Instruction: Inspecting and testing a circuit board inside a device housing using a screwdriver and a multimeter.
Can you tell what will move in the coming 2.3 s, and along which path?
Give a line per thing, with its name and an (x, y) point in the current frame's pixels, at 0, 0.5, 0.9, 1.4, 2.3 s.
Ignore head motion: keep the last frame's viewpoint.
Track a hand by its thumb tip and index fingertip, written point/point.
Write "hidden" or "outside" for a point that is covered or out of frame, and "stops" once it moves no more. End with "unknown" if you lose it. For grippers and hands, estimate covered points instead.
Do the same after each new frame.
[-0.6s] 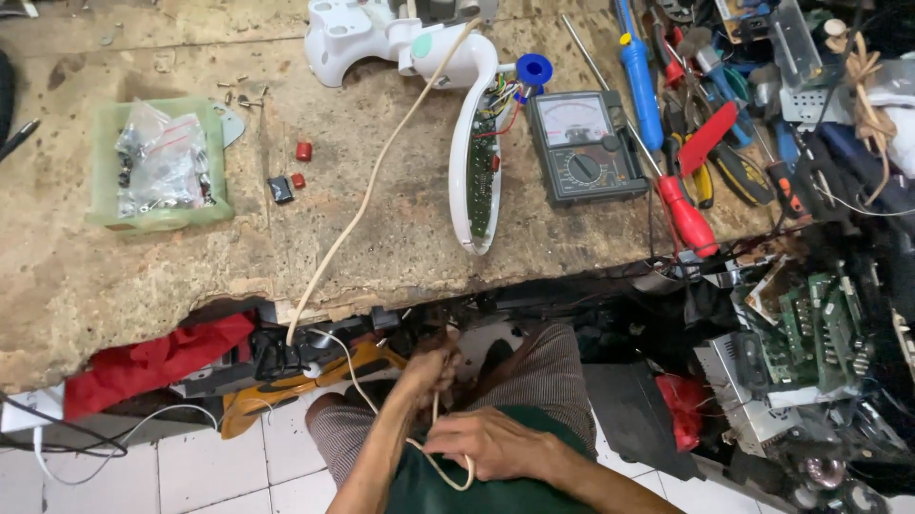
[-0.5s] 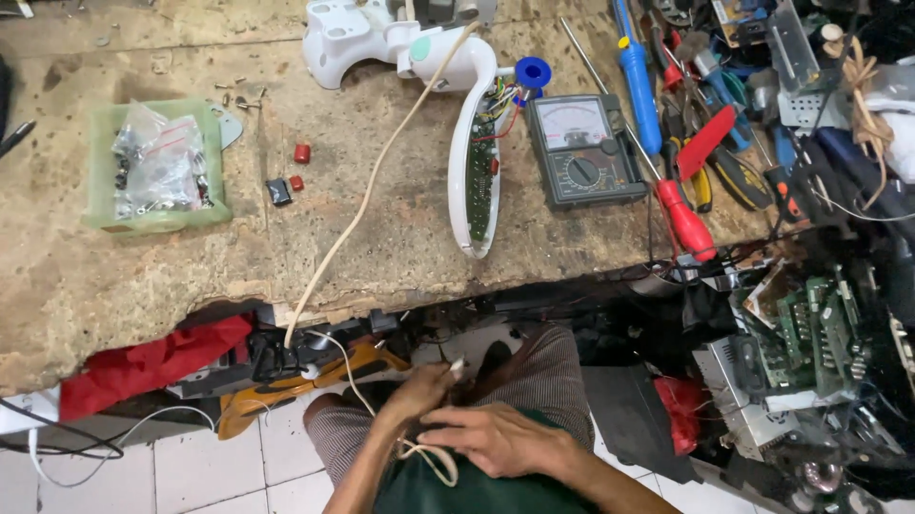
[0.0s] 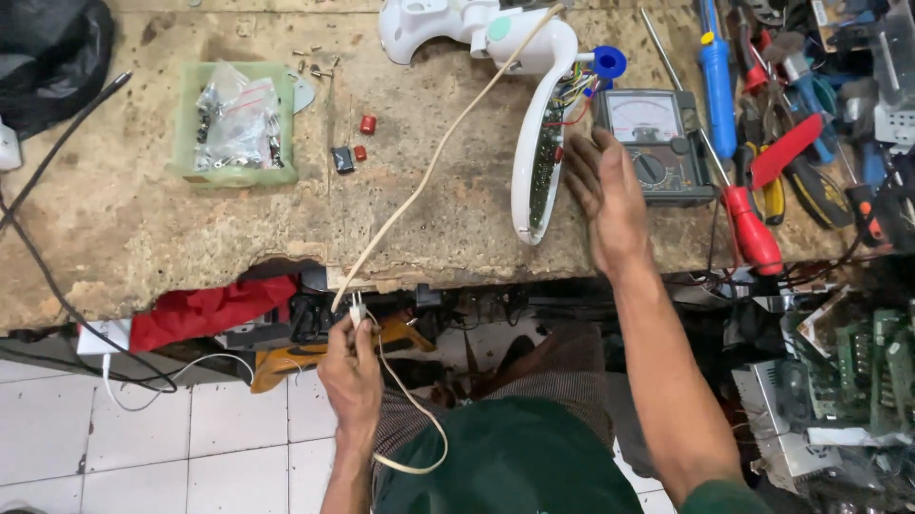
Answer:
white device housing with green circuit board: (539, 154) (539, 154) (534, 152) (496, 165) (505, 165)
cream power cord with plug: (357, 313) (353, 306) (351, 302) (358, 305) (379, 284)
left hand: (368, 328)/(361, 316) (360, 310)/(353, 319) (358, 307)/(351, 319) (364, 308)/(358, 316) (406, 193)/(428, 190)
right hand: (617, 155)/(598, 132) (623, 53)/(573, 82) (629, 35)/(566, 68) (567, 65)/(548, 41) (566, 71)/(545, 58)

